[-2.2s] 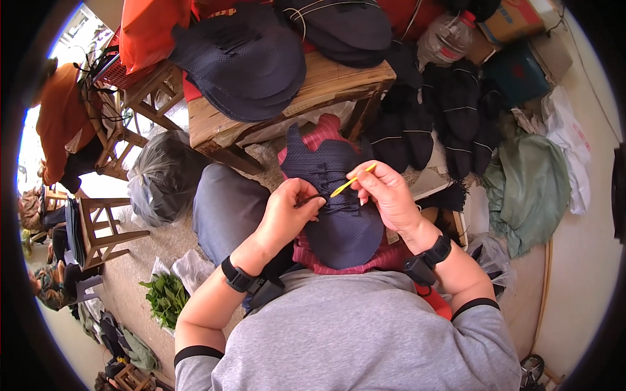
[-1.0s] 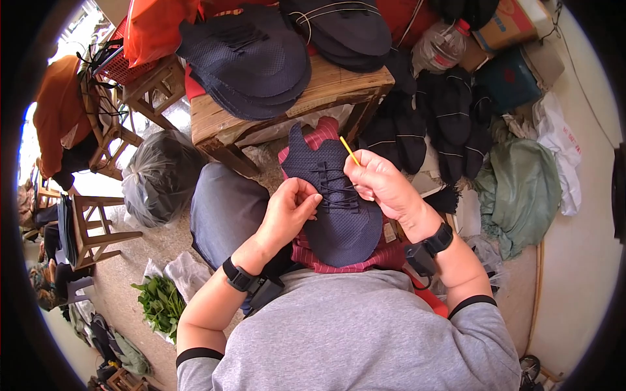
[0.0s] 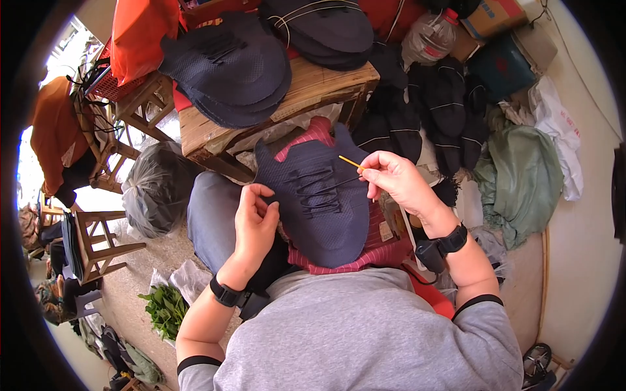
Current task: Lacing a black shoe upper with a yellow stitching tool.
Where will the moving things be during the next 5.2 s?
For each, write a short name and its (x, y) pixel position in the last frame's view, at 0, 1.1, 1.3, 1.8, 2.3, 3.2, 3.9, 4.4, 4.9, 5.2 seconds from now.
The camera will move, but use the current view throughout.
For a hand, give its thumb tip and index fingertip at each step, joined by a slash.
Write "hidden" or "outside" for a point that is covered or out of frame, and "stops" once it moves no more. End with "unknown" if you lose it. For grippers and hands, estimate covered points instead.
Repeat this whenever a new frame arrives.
dark navy knit shoe upper: (321, 200) (325, 200) (321, 199) (320, 200) (320, 200) (321, 205) (326, 203) (332, 203) (335, 199) (334, 198)
yellow stitching needle: (351, 162) (333, 180) (330, 181) (325, 184) (308, 201) (305, 184) (291, 176) (297, 173) (300, 179) (274, 180)
black shoelace: (319, 191) (322, 186) (323, 183) (324, 184) (320, 191) (324, 188) (324, 194) (329, 192) stops
left hand: (276, 204)/(268, 191) (317, 217)/(329, 193) (307, 206)/(312, 189) (312, 199)/(300, 204) (302, 217)/(287, 226) (286, 172)/(301, 191) (297, 193)/(297, 192) (305, 192)/(305, 193) (299, 199)/(300, 197) (288, 194)/(291, 194)
right hand: (363, 172)/(358, 172) (344, 169)/(348, 173) (337, 169)/(342, 177) (337, 159)/(343, 174) (331, 165)/(339, 182) (332, 181)/(346, 178) (340, 181)/(355, 181) (364, 166)/(371, 160) (363, 162)/(367, 155) (361, 162)/(365, 154)

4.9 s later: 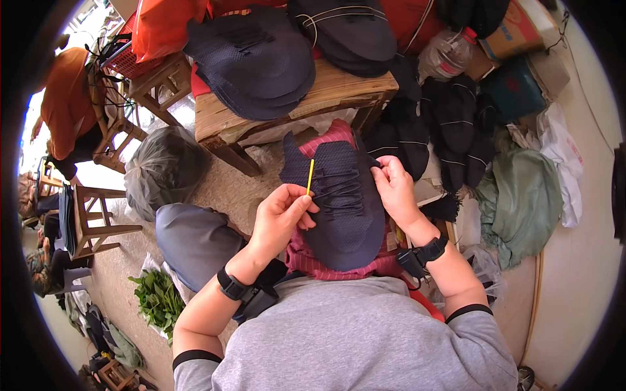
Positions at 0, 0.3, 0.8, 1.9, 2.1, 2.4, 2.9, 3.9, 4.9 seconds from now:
dark navy knit shoe upper: (341, 201) (341, 201) (339, 204) (332, 202) (330, 203) (329, 202) (328, 202) (336, 204) (339, 204)
yellow stitching needle: (310, 178) (285, 176) (305, 180) (308, 194) (303, 192) (301, 194) (299, 190) (317, 175) (330, 176)
black shoelace: (340, 192) (339, 192) (331, 195) (323, 196) (320, 196) (319, 196) (320, 196) (338, 195) (340, 197)
left hand: (308, 198)/(308, 196) (297, 191)/(300, 192) (308, 199)/(309, 199) (304, 212)/(303, 215) (298, 208)/(296, 213) (296, 211)/(293, 215) (290, 205)/(286, 201) (303, 187)/(299, 180) (316, 189)/(298, 192)
right hand: (373, 169)/(377, 162) (370, 168)/(375, 161) (353, 180)/(345, 167) (335, 192)/(325, 174) (331, 193)/(323, 175) (332, 193)/(324, 175) (331, 192)/(324, 174) (333, 167)/(337, 166) (348, 183)/(358, 170)

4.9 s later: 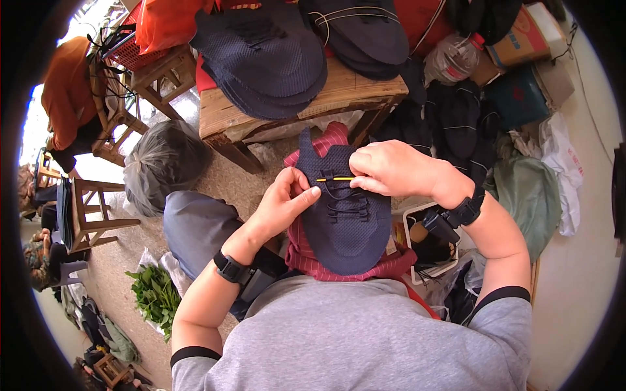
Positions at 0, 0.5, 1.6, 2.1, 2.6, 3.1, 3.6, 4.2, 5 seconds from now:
dark navy knit shoe upper: (344, 207) (344, 207) (342, 198) (345, 198) (346, 201) (346, 202) (348, 206) (346, 197) (341, 195)
yellow stitching needle: (336, 179) (340, 181) (369, 143) (353, 140) (340, 155) (345, 155) (330, 172) (392, 144) (382, 145)
black shoelace: (345, 200) (346, 201) (343, 190) (347, 189) (348, 194) (345, 194) (347, 198) (344, 189) (340, 188)
left hand: (321, 192)/(303, 193) (327, 188)/(295, 190) (297, 186)/(287, 182) (317, 180)/(311, 171) (317, 176)/(314, 175) (308, 176)/(303, 173) (323, 191)/(311, 174) (309, 184)/(303, 180) (292, 175)/(287, 174)
right hand: (354, 187)/(365, 174) (350, 192)/(366, 184) (371, 153)/(368, 162) (362, 153)/(363, 149) (334, 170)/(337, 166) (341, 173)/(342, 161) (340, 173)/(341, 165) (380, 152)/(383, 162) (372, 157)/(361, 156)

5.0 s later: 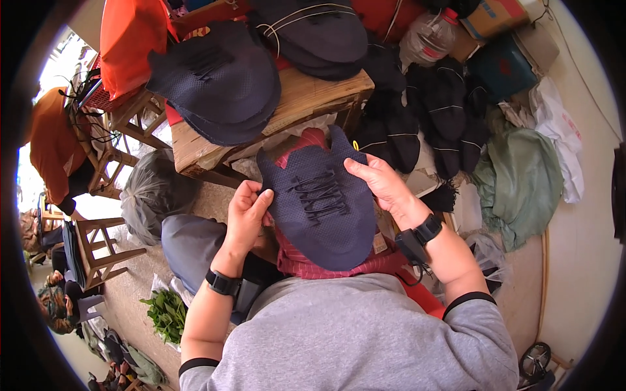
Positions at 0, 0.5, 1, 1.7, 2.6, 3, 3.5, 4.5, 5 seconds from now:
dark navy knit shoe upper: (322, 202) (322, 198) (318, 188) (322, 190) (330, 194) (332, 192) (333, 189) (328, 191) (326, 194)
yellow stitching needle: (356, 146) hidden hidden hidden hidden hidden hidden hidden (329, 178)
left hand: (271, 190)/(267, 189) (269, 190)/(267, 187) (255, 191)/(257, 187) (290, 193)/(285, 186) (301, 199)/(286, 202) (298, 192)/(287, 190) (295, 189)/(280, 186) (306, 202)/(295, 188) (309, 208)/(278, 170)
right hand: (347, 160)/(337, 159) (357, 174)/(343, 171) (352, 206)/(339, 196) (348, 196)/(347, 200) (356, 196)/(342, 191) (360, 192)/(347, 189) (360, 192)/(348, 189) (355, 194)/(342, 188) (334, 184)/(331, 175)

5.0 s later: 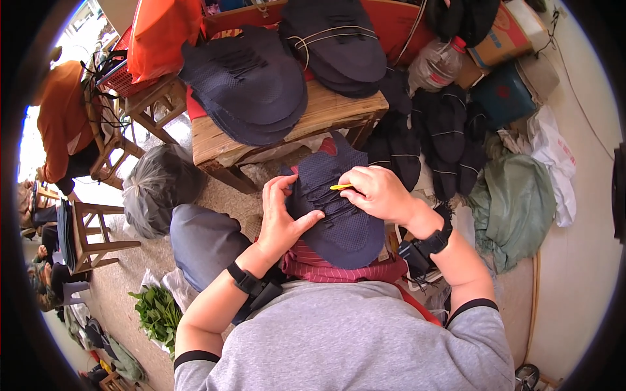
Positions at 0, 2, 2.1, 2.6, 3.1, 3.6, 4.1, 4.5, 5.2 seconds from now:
dark navy knit shoe upper: (335, 203) (329, 208) (330, 208) (324, 206) (256, 69) (245, 76) stops
yellow stitching needle: (341, 187) (368, 176) (369, 177) (372, 191) (331, 39) (324, 111) (356, 134) (369, 135) (372, 152)
dark navy knit shoe upper: hidden hidden hidden hidden hidden (205, 264) (205, 264) (209, 257) (157, 220)
black shoelace: (331, 200) (325, 203) (327, 203) (321, 205) (251, 50) (241, 58) stops
left hand: (318, 214)/(293, 176) (297, 226)/(293, 209) (291, 221)/(280, 198) (276, 206)/(276, 201) (174, 210)/(175, 205) (192, 267)/(193, 267) (240, 276)/(228, 281) (240, 275)/(221, 279) (149, 271)/(149, 256)
right hand: (345, 193)/(345, 184) (356, 188)/(349, 189) (358, 188)/(351, 189) (356, 213)/(346, 214) (309, 55)/(293, 65) (325, 120)/(329, 119) (355, 146)/(353, 148) (363, 147)/(360, 149) (367, 163)/(357, 168)

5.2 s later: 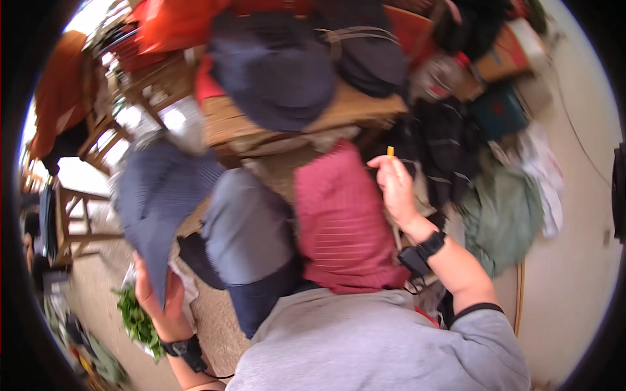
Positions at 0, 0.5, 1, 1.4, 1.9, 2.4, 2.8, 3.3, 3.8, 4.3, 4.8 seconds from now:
yellow stitching needle: (390, 152) (421, 256) (393, 235) (417, 222) (356, 292) (389, 294) (399, 297) (362, 207) (349, 207) (345, 209) (335, 211)
dark navy knit shoe upper: (161, 205) (351, 206) (342, 210) (344, 204) stops
black shoelace: hidden hidden hidden (414, 226) (341, 271) (305, 224) (328, 258) (349, 206) (343, 208) hidden hidden
left hand: (142, 266)/(143, 249) (304, 252)/(304, 264) (306, 265)/(306, 277) (323, 249)/(329, 253) (316, 210)/(329, 192) (271, 183)/(285, 170) (299, 192)/(313, 190) (345, 212)/(351, 211) (341, 212)/(344, 205) (345, 212)/(352, 206) (329, 206)/(330, 205)
right hand: (385, 163)/(373, 168) (411, 257)/(411, 259) (390, 239)/(392, 241) (411, 224)/(409, 226) (366, 294)/(366, 290) (400, 296)/(402, 292) (409, 298)/(407, 294) (375, 211)/(365, 217) (361, 210)/(354, 215) (353, 213)/(348, 216) (342, 214)/(347, 213)

